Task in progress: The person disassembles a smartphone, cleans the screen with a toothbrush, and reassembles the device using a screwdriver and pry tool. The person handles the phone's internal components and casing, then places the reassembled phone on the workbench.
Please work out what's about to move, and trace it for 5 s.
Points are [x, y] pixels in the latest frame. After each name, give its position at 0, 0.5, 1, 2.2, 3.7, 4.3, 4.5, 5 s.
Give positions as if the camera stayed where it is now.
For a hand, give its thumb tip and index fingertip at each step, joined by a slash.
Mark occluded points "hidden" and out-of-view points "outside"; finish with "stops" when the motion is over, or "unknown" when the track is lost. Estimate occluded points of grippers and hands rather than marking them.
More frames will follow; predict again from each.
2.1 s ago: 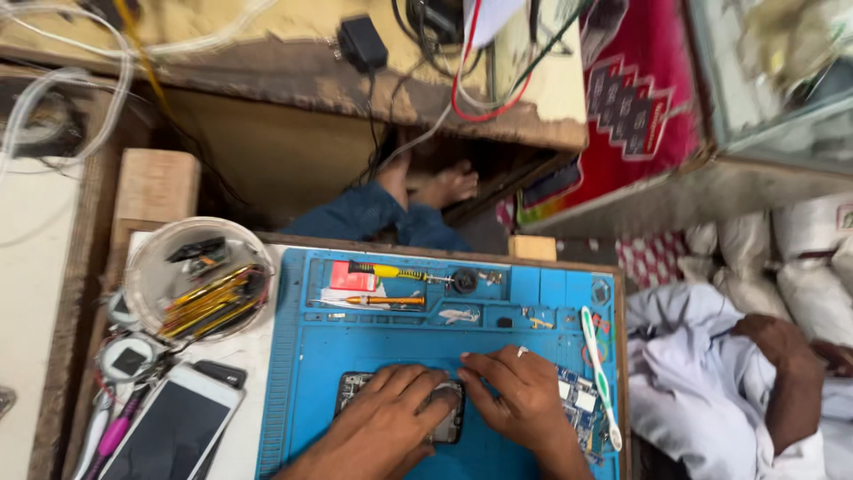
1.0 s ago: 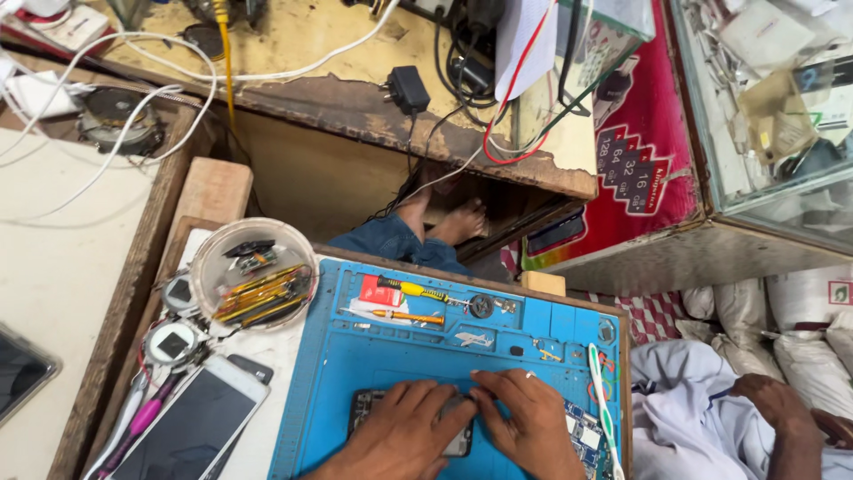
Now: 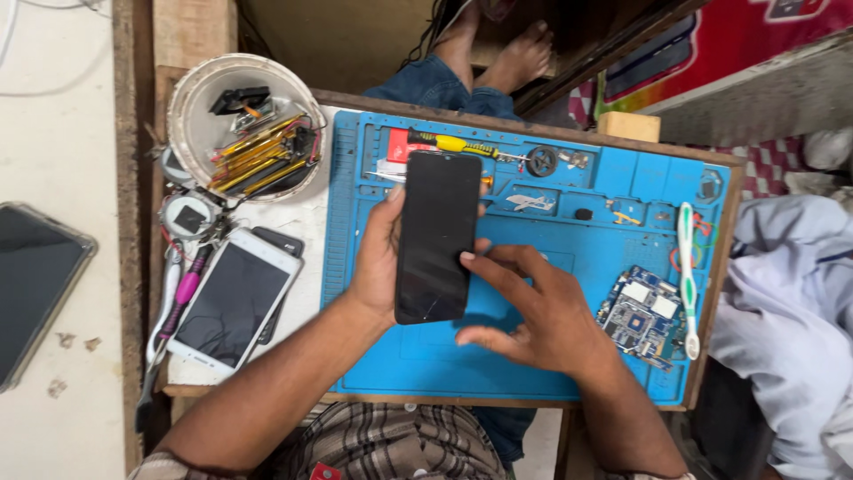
black smartphone: [437, 237] [446, 234] [440, 232] [418, 215] [434, 233] [433, 219] [435, 217] [435, 212]
left hand: [397, 187]/[461, 181] [400, 184]/[474, 181] [381, 183]/[470, 176] [348, 162]/[444, 155] [351, 181]/[463, 162] [371, 175]/[456, 163] [372, 179]/[455, 165] [378, 174]/[456, 161]
right hand: [459, 343]/[469, 258] [456, 337]/[467, 270] [455, 326]/[466, 278] [470, 305]/[487, 252] [482, 263]/[491, 259] [478, 291]/[484, 271] [478, 287]/[484, 266] [475, 285]/[481, 262]

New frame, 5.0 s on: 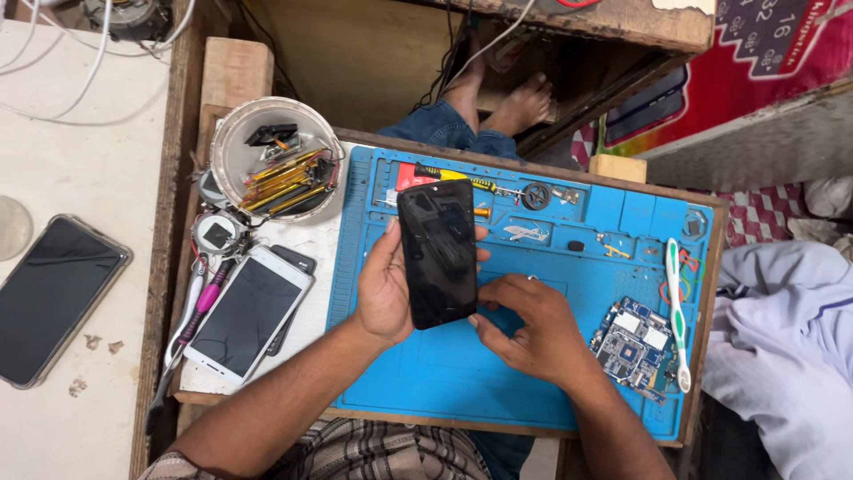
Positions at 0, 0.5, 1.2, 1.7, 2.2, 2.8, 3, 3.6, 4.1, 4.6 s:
black smartphone: [440, 253] [442, 256] [442, 256] [438, 253] [440, 255] [444, 264] [443, 266] [443, 267] [448, 274] [453, 286]
small metal pry blade: hidden hidden hidden hidden [511, 224] [513, 228] [517, 232] [529, 244] stops
left hand: [391, 218]/[460, 210] [394, 221]/[465, 215] [397, 220]/[464, 215] [393, 216]/[459, 212] [400, 212]/[465, 211] [407, 224]/[472, 225] [406, 224]/[471, 225] [405, 224]/[471, 228] [417, 230]/[477, 232] [459, 261]/[484, 246]
right hand: [474, 324]/[479, 302] [473, 325]/[479, 302] [472, 327]/[482, 304] [470, 332]/[481, 305] [533, 232]/[521, 219] [529, 233]/[532, 227] [535, 233]/[540, 228] [541, 251]/[544, 246] [528, 262]/[534, 250] [530, 263]/[532, 250]

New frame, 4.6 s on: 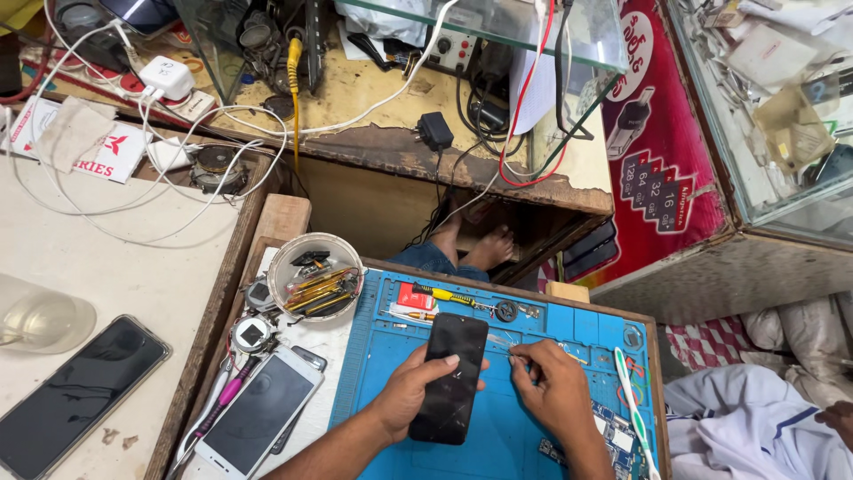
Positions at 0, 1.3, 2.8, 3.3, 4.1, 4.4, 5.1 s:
black smartphone: [449, 379] [447, 388] [454, 406] [451, 403] [451, 400] [450, 389] [427, 354]
small metal pry blade: [505, 348] [491, 356] [500, 361] [500, 365] [500, 359] [489, 369] [465, 397]
left hand: [453, 355]/[472, 346] [455, 357]/[469, 361] [469, 387]/[479, 393] [466, 385]/[478, 390] [457, 373]/[466, 374] [452, 364]/[466, 361] [422, 331]/[436, 324]
right hand: [512, 362]/[512, 351] [504, 368]/[495, 361] [503, 365]/[507, 365] [504, 363]/[508, 367] [507, 363]/[512, 362] [495, 372]/[499, 372] [471, 398]/[476, 401]

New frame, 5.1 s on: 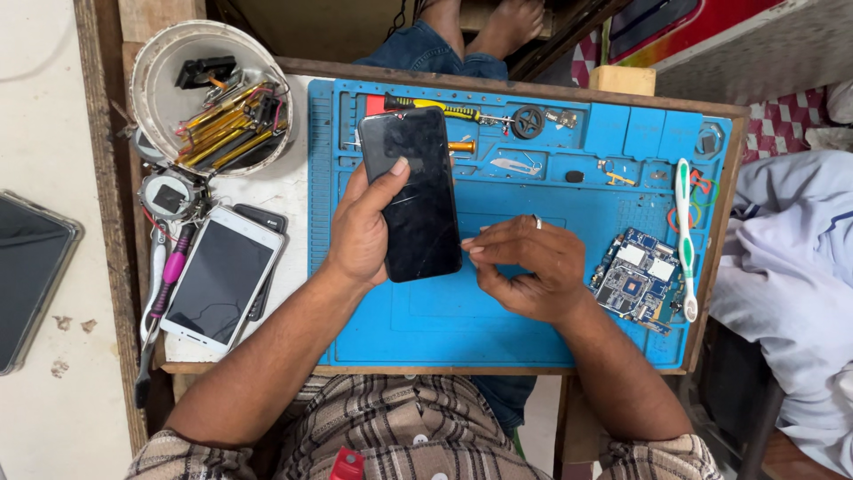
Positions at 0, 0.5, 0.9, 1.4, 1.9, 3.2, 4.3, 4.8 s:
black smartphone: [412, 195] [404, 186] [417, 196] [426, 201] [434, 206] [425, 248] [433, 206] [439, 202]
small metal pry blade: [464, 248] [464, 254] [511, 216] [529, 186] [527, 183] [537, 176] [372, 289] [369, 285]
left hand: [401, 164]/[422, 150] [390, 158]/[408, 141] [358, 150]/[445, 142] [358, 150]/[452, 137] [355, 160]/[447, 119] [440, 154]/[506, 216] [431, 118]/[483, 175] [429, 124]/[489, 171]
right hand: [472, 247]/[478, 253] [476, 250]/[482, 252] [517, 221]/[528, 214] [538, 197]/[543, 187] [540, 182]/[546, 167] [556, 180]/[558, 163] [392, 282]/[385, 280] [381, 283]/[383, 280]

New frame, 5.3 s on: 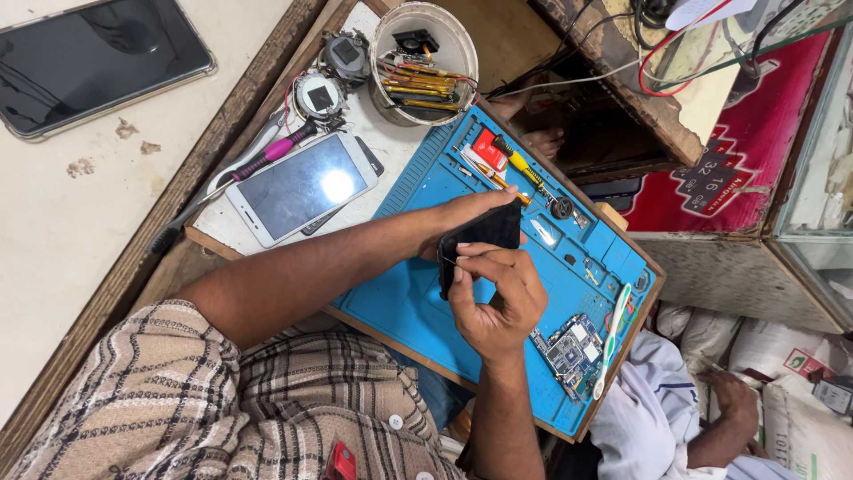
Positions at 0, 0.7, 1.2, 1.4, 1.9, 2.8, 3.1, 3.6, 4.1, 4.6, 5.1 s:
black smartphone: [480, 240] [479, 245] [476, 251] [480, 254] [482, 259] [482, 256] [481, 258] [480, 260] [466, 273] stops
small metal pry blade: [449, 260] [454, 255] [479, 241] [511, 233] [549, 225] [496, 250] [513, 242] [488, 256] [500, 253] [476, 256] [479, 252]
left hand: [511, 189]/[519, 241] [519, 191]/[528, 240] [529, 197]/[517, 254] [527, 197]/[526, 255] [533, 205]/[526, 258] [530, 201]/[537, 245] [534, 205]/[527, 260] [534, 211]/[519, 268] [528, 223]/[510, 272] [520, 239]/[515, 270] [523, 234]/[516, 267]
right hand: [458, 262]/[464, 261] [458, 256]/[465, 253] [487, 245]/[491, 243] [517, 235]/[522, 234] [555, 231]/[559, 227] [498, 256]/[505, 251] [516, 248]/[522, 242] [495, 262]/[501, 257] [500, 258]/[506, 250] [479, 263]/[482, 256] [482, 257]/[487, 250]

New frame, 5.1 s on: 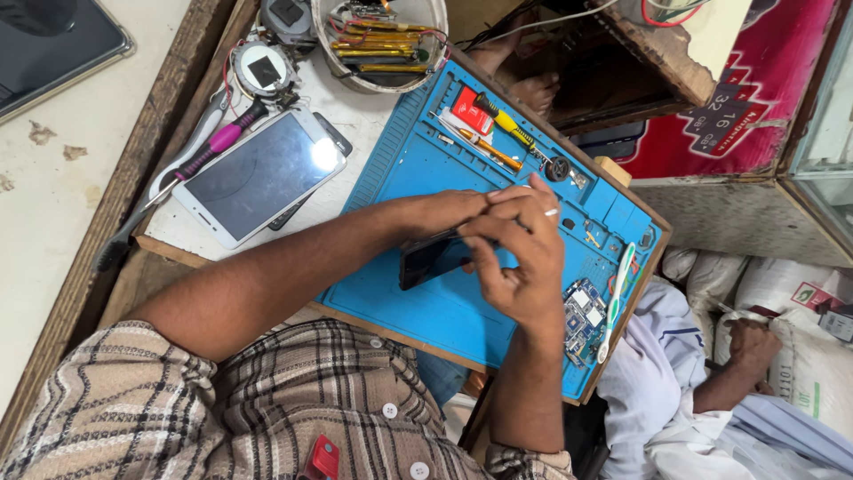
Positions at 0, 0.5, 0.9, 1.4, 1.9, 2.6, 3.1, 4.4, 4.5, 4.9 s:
black smartphone: [444, 255] [431, 257] [450, 246] [462, 248] [452, 252] [445, 253] [425, 251] [453, 255] stops
small metal pry blade: [460, 233] [438, 239] [494, 230] [536, 223] [525, 228] [503, 234] hidden [549, 226] [551, 226] [547, 220]
left hand: [509, 205]/[504, 240] [499, 228]/[515, 229] [510, 188]/[500, 236] [519, 197]/[503, 246] [512, 201]/[494, 248] [511, 200]/[497, 243] [489, 231]/[489, 234] [520, 210]/[513, 253] [522, 209]/[517, 254] [516, 201]/[514, 249]
right hand: [464, 238]/[468, 232] [447, 247]/[448, 243] [497, 235]/[499, 225] [541, 226]/[540, 221] [527, 231]/[529, 224] [505, 235]/[508, 230] [460, 252]/[464, 246] [552, 229]/[555, 222] [553, 227]/[556, 220] [551, 220]/[558, 215]

